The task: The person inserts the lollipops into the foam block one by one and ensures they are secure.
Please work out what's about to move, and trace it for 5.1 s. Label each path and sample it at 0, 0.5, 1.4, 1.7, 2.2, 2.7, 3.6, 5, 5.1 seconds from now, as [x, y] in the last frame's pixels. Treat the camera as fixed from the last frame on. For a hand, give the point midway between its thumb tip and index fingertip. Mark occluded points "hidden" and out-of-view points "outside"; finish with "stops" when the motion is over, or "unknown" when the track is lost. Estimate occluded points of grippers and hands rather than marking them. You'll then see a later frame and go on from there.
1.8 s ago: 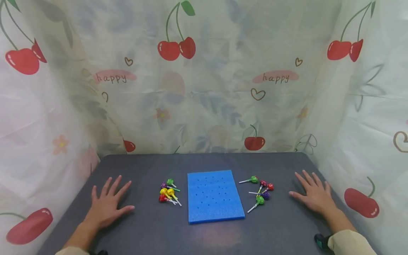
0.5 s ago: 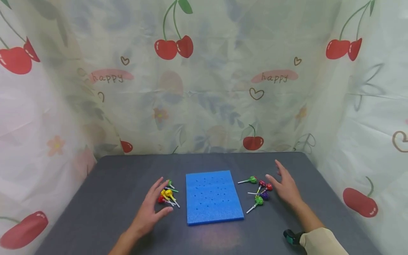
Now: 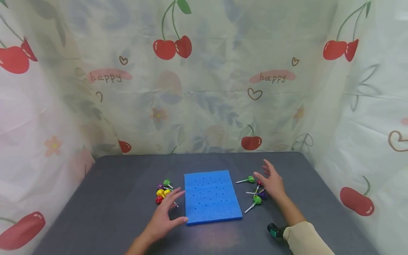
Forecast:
green lollipop: [250, 180] [250, 180] [250, 180] [249, 178] [243, 171] [240, 167] [232, 164] [227, 167] [227, 167]
left hand: [188, 200] [197, 205] [199, 200] stops
right hand: [258, 165] [251, 167] [250, 175] [249, 173] [242, 167] [238, 164] [230, 161] [225, 163] [224, 163]

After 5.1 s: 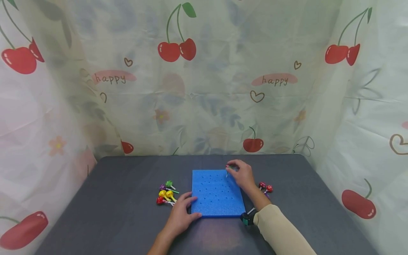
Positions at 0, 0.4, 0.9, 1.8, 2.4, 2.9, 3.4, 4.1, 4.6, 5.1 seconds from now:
pinkish-red lollipop: [262, 186] [262, 186] [262, 186] [262, 186] [262, 186] [262, 185] [262, 185] [260, 181] [257, 175] [254, 171]
right hand: [227, 165] [227, 163] [233, 162] [247, 173] [257, 179] [257, 180] [258, 180] [257, 175] [255, 171] [251, 167]

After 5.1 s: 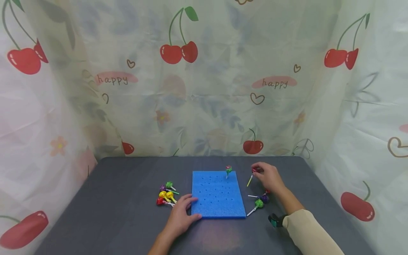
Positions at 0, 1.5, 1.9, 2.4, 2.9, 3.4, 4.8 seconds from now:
pinkish-red lollipop: [254, 172] [236, 171] [234, 171] [232, 173] stops
right hand: [251, 169] [234, 168] [231, 169] [230, 170] [229, 170] [228, 169] [234, 171]

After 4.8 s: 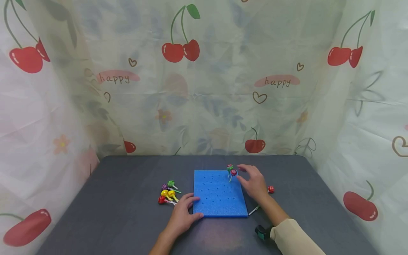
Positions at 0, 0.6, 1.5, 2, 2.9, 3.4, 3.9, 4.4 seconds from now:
red lollipop: [271, 189] [271, 189] [271, 189] [271, 189] [270, 189] [270, 186] [263, 179] [256, 174]
right hand: [236, 170] [243, 172] [255, 178] [261, 182] [264, 185] [264, 183] [259, 174] [251, 170]

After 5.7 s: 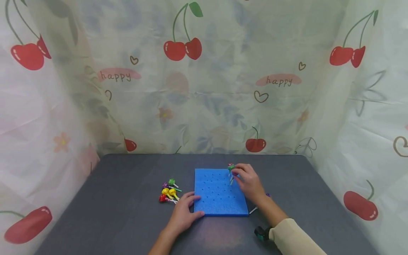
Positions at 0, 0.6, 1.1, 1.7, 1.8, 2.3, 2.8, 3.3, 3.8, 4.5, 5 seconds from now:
right hand: [232, 173] [228, 175] [228, 174] [227, 172] [228, 172] [227, 173] [228, 172] [238, 172] [248, 175] [254, 182] [260, 191]

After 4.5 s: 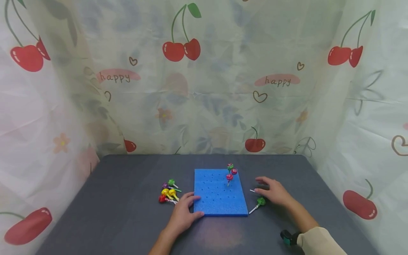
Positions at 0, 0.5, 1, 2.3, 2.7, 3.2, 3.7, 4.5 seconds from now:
purple lollipop: hidden [265, 196] [266, 196] [264, 192] [262, 190] [255, 189] [249, 195] [245, 196]
right hand: [253, 182] [259, 190] [262, 191] [263, 190] [261, 189] [255, 187] [248, 191] [244, 192]

